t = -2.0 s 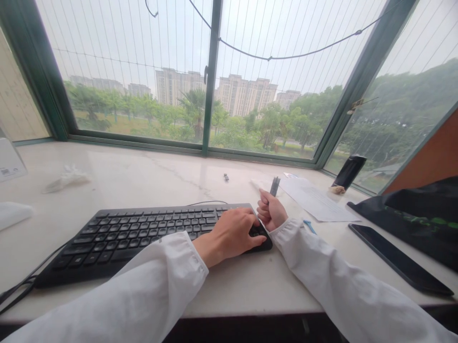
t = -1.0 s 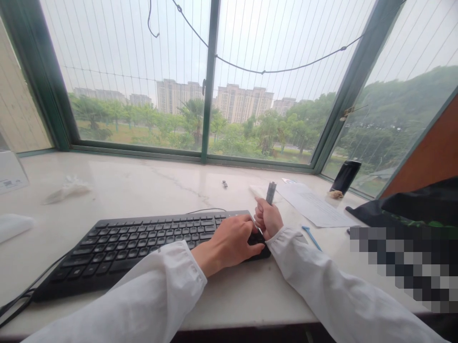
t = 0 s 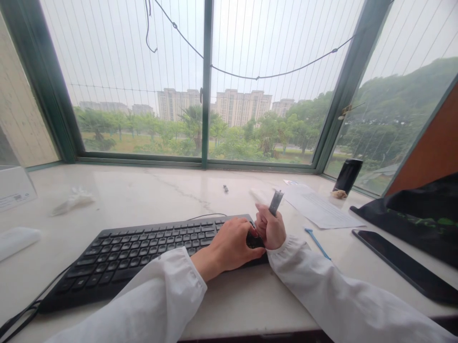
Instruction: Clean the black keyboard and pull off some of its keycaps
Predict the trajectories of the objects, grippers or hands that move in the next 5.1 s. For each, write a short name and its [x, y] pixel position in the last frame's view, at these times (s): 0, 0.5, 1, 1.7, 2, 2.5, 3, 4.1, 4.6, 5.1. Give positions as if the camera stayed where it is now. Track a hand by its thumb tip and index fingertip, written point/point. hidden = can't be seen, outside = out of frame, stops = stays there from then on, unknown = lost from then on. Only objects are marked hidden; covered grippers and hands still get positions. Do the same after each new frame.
dark gray keyboard cleaning brush tool: [275, 204] [269, 220] [299, 202] [268, 195] [268, 194] [266, 195] [265, 195] [260, 199] [258, 204] [254, 205]
long black keycap: hidden hidden hidden hidden hidden [259, 234] [247, 214] [242, 211] [234, 206] [224, 196]
left hand: [264, 252]/[257, 241] [264, 250]/[264, 241] [265, 252]/[261, 240] [257, 237]/[255, 230] [266, 257]/[260, 234] [263, 253]/[270, 237] [258, 225]/[250, 204] [249, 221]/[242, 207] [241, 213]/[234, 200] [229, 202]/[225, 196]
right hand: [256, 203]/[267, 222] [250, 216]/[260, 235] [276, 194]/[282, 214] [256, 197]/[266, 212] [257, 196]/[268, 211] [255, 199]/[266, 212] [254, 198]/[253, 208] [250, 203]/[249, 210] [255, 208]/[257, 212] [258, 209]/[258, 212]

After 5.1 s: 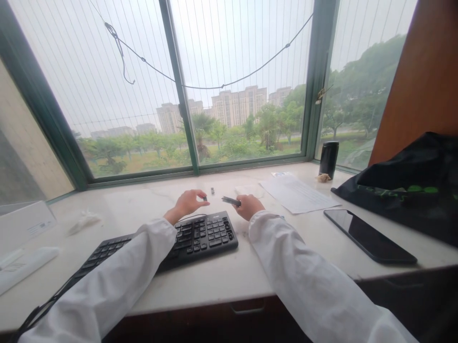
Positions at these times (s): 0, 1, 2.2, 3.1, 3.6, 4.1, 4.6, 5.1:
dark gray keyboard cleaning brush tool: [232, 202] [232, 202] [232, 202] [244, 189] [227, 182] [232, 187] stops
long black keycap: [205, 198] [213, 196] stops
left hand: [209, 203]/[206, 198] [217, 199]/[211, 196] [215, 198]/[208, 195] [221, 221]/[221, 222] [221, 222]/[220, 221] [222, 222]/[222, 220] [217, 219]/[221, 219] [217, 219]/[222, 219]
right hand: [235, 205]/[237, 207] [237, 205]/[237, 207] [236, 205]/[238, 208] [235, 190]/[241, 202] [217, 183]/[223, 194] [222, 183]/[226, 198] [223, 186]/[227, 199] [218, 189]/[226, 200]

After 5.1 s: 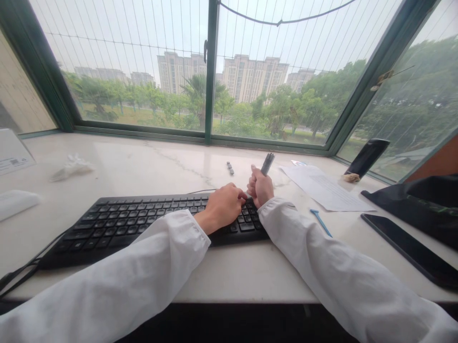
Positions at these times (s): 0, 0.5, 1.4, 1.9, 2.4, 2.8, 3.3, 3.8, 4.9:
dark gray keyboard cleaning brush tool: [267, 165] [263, 166] [255, 173] [256, 173] [256, 175] [253, 177] [254, 176] [259, 169] [247, 173]
small black keycap: hidden hidden hidden hidden hidden hidden hidden [243, 190] [234, 179]
left hand: [243, 200]/[247, 200] [244, 197]/[244, 200] [247, 199]/[244, 201] [247, 199]/[244, 201] [247, 199]/[243, 201] [246, 199]/[242, 202] [246, 200]/[242, 202] [243, 188]/[240, 190] [238, 180]/[234, 180]
right hand: [251, 164]/[257, 180] [247, 165]/[256, 182] [239, 171]/[246, 188] [240, 172]/[246, 188] [239, 173]/[246, 189] [237, 175]/[247, 192] [238, 175]/[247, 192] [245, 167]/[250, 182] [237, 177]/[240, 183]

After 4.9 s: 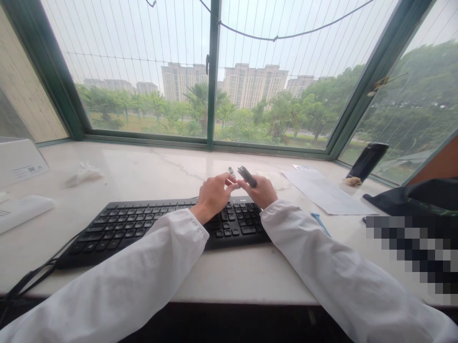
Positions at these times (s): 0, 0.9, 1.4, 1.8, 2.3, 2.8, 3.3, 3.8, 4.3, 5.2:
dark gray keyboard cleaning brush tool: [248, 177] [248, 176] [253, 174] [243, 183] [241, 183] [245, 178] [249, 177] [248, 178] [249, 177] [280, 168]
small black keycap: [235, 183] [236, 186] [236, 185] [233, 186] [231, 181] hidden hidden hidden [225, 168] [226, 169]
left hand: [239, 184]/[236, 184] [239, 189]/[238, 185] [238, 189]/[236, 185] [235, 189]/[233, 186] [231, 184]/[228, 182] [216, 170]/[214, 169] [226, 169]/[224, 167] [226, 171]/[225, 168] [225, 169]/[223, 165] [254, 206]/[247, 204]
right hand: [239, 182]/[241, 187] [241, 179]/[240, 188] [245, 177]/[245, 186] [237, 187]/[240, 191] [247, 185]/[242, 185] [251, 180]/[249, 183] [257, 181]/[256, 184] [256, 182]/[255, 184] [256, 181]/[255, 185] [268, 162]/[271, 179]

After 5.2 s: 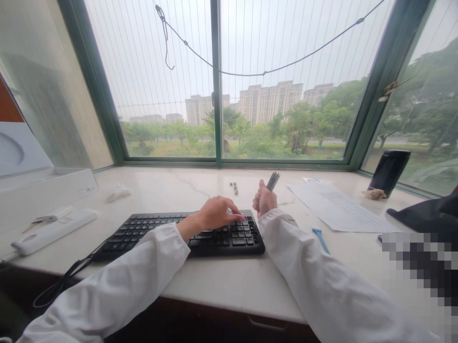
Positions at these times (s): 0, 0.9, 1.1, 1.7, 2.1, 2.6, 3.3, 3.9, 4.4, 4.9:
dark gray keyboard cleaning brush tool: [272, 183] [264, 189] [264, 188] [248, 193] [245, 196] [242, 200] [243, 199] [239, 202] stops
right hand: [260, 178]/[264, 194] [252, 187]/[256, 202] [252, 187]/[257, 202] [235, 192]/[242, 209] [233, 195]/[240, 211] [230, 197]/[237, 214] [230, 197]/[239, 213] [227, 200]/[235, 216] stops

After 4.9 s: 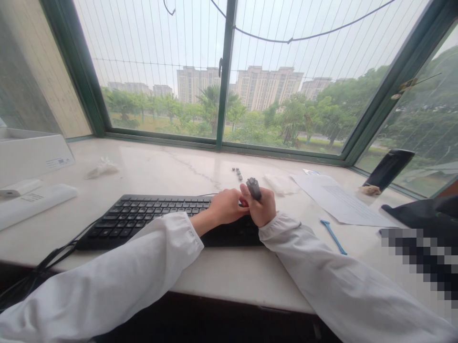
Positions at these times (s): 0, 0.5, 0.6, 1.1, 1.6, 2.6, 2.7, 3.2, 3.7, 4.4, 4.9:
dark gray keyboard cleaning brush tool: [254, 190] [261, 188] [268, 183] [254, 181] [252, 181] [254, 181] [253, 180] [257, 178] [254, 180] [267, 171] [264, 172]
small black keycap: hidden hidden hidden [247, 191] [241, 185] [243, 179] [242, 179] [244, 180] [242, 181] [231, 181] [229, 175]
left hand: [251, 208]/[243, 209] [251, 208]/[245, 209] [254, 209]/[249, 210] [249, 191]/[245, 193] [248, 187]/[243, 189] [246, 181]/[242, 181] [246, 182]/[242, 181] [244, 183]/[242, 180] [245, 183]/[242, 179] [232, 184]/[230, 181] [228, 178]/[227, 176]
right hand: [242, 186]/[248, 204] [244, 183]/[250, 202] [251, 178]/[257, 199] [245, 182]/[251, 195] [244, 184]/[245, 191] [244, 182]/[244, 183] [245, 182]/[244, 184] [247, 180]/[244, 181] [246, 181]/[243, 181] [262, 173]/[257, 178] [261, 176]/[257, 180]

